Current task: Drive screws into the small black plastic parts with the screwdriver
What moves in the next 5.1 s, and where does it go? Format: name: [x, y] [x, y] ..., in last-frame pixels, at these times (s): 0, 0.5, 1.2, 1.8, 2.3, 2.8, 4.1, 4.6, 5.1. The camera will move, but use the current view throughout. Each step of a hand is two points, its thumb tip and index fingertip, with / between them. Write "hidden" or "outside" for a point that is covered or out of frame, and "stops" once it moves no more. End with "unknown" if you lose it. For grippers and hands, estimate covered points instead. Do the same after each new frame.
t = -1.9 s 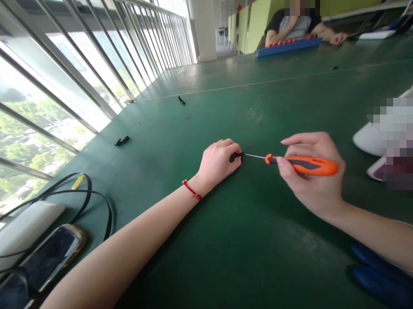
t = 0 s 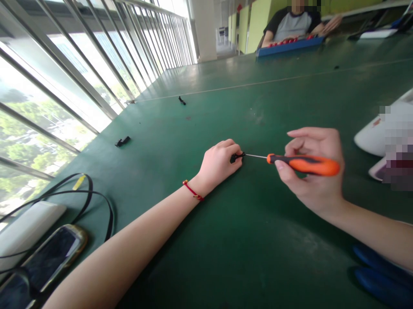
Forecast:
orange and black screwdriver: [295, 162] [293, 167] [291, 152] [294, 167] stops
right hand: [275, 164]/[286, 143] [273, 163]/[278, 153] [277, 161]/[289, 142] [275, 162]/[285, 141] [274, 163]/[281, 149] [273, 163]/[277, 155] [271, 167]/[275, 157] [273, 166]/[277, 161] [275, 164]/[279, 154]

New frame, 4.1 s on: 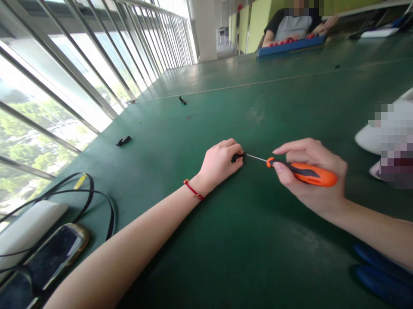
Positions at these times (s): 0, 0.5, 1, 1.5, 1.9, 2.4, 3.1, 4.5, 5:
orange and black screwdriver: [293, 169] [294, 169] [293, 166] [293, 161] [292, 166] [291, 158] [292, 167] [289, 166] [284, 158]
left hand: [239, 158]/[241, 158] [239, 157]/[241, 158] [239, 157]/[241, 158] [238, 158]/[241, 158] [239, 157]/[240, 158] [238, 157]/[240, 158] [238, 157]/[240, 158] [237, 154]/[240, 154] [236, 153]/[234, 153]
right hand: [272, 166]/[276, 155] [274, 165]/[277, 159] [275, 163]/[280, 153] [276, 163]/[283, 148] [276, 163]/[281, 153] [277, 163]/[285, 146] [275, 165]/[281, 147] [274, 161]/[272, 162] [269, 159]/[267, 160]

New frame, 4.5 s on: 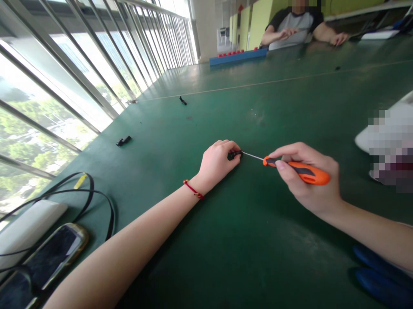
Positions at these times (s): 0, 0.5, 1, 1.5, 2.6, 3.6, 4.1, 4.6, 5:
orange and black screwdriver: [289, 168] [284, 160] [279, 158] [274, 161] [272, 161] [271, 160] [268, 157] [269, 156] [272, 154]
small black plastic part: [234, 154] [234, 154] [234, 152] [234, 152] [234, 152] [237, 151] [253, 160] [255, 159] [240, 152]
left hand: [237, 155]/[240, 155] [237, 154]/[235, 154] [238, 152]/[237, 153] [238, 153]/[238, 153] [237, 153]/[237, 153] [240, 150]/[239, 151] [252, 162]/[250, 161] [254, 161]/[252, 159] [242, 155]/[241, 154]
right hand: [275, 163]/[272, 164] [270, 161]/[267, 161] [269, 164]/[264, 160] [266, 166]/[260, 162] [265, 167]/[259, 162] [263, 164]/[258, 160] [261, 165]/[256, 158] [262, 163]/[259, 159] [265, 160]/[260, 155]

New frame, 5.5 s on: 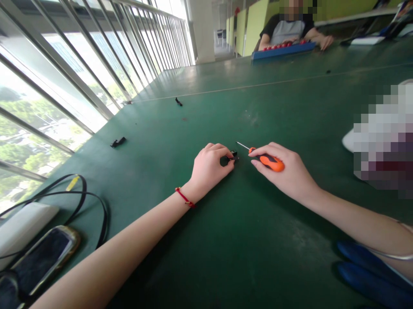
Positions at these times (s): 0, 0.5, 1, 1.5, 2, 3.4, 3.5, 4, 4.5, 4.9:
orange and black screwdriver: [261, 157] [258, 160] [258, 161] [258, 160] [258, 161] [282, 172] [284, 173] [280, 171] stops
small black plastic part: [232, 157] [129, 152] [124, 165] [123, 164] [124, 164] [228, 158] stops
left hand: [231, 162]/[233, 162] [134, 156]/[129, 155] [125, 165]/[117, 165] [123, 166]/[116, 166] [124, 166]/[117, 166] [231, 159]/[235, 157] stops
right hand: [255, 163]/[250, 159] [254, 166]/[248, 163] [253, 168]/[248, 164] [253, 168]/[248, 164] [252, 169]/[247, 165] [266, 168]/[270, 170] [267, 168]/[271, 172] [265, 168]/[269, 170] [266, 166]/[270, 170] [265, 165]/[269, 166]

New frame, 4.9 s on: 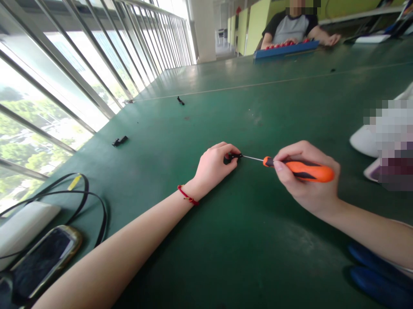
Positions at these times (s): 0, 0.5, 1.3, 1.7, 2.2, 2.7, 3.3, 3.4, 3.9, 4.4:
orange and black screwdriver: [290, 167] [290, 168] [294, 168] [293, 164] [292, 159] [290, 152] [288, 168] stops
right hand: [273, 164]/[278, 166] [274, 162]/[277, 162] [274, 163]/[281, 149] [278, 164]/[297, 137] [277, 165]/[296, 137] [276, 165]/[299, 133] [275, 165]/[285, 141] [273, 164]/[277, 152] stops

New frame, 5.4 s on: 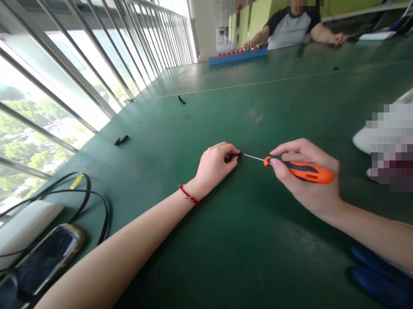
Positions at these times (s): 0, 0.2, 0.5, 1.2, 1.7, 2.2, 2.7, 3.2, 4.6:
orange and black screwdriver: [290, 167] [289, 154] [290, 168] [289, 152] [289, 147] [290, 152] [288, 158] [288, 159] [289, 169]
right hand: [271, 163]/[274, 161] [272, 162]/[285, 144] [271, 163]/[276, 155] [273, 165]/[292, 136] [273, 164]/[297, 132] [274, 163]/[292, 137] [273, 164]/[281, 149] [273, 164]/[281, 149] [272, 166]/[274, 161]

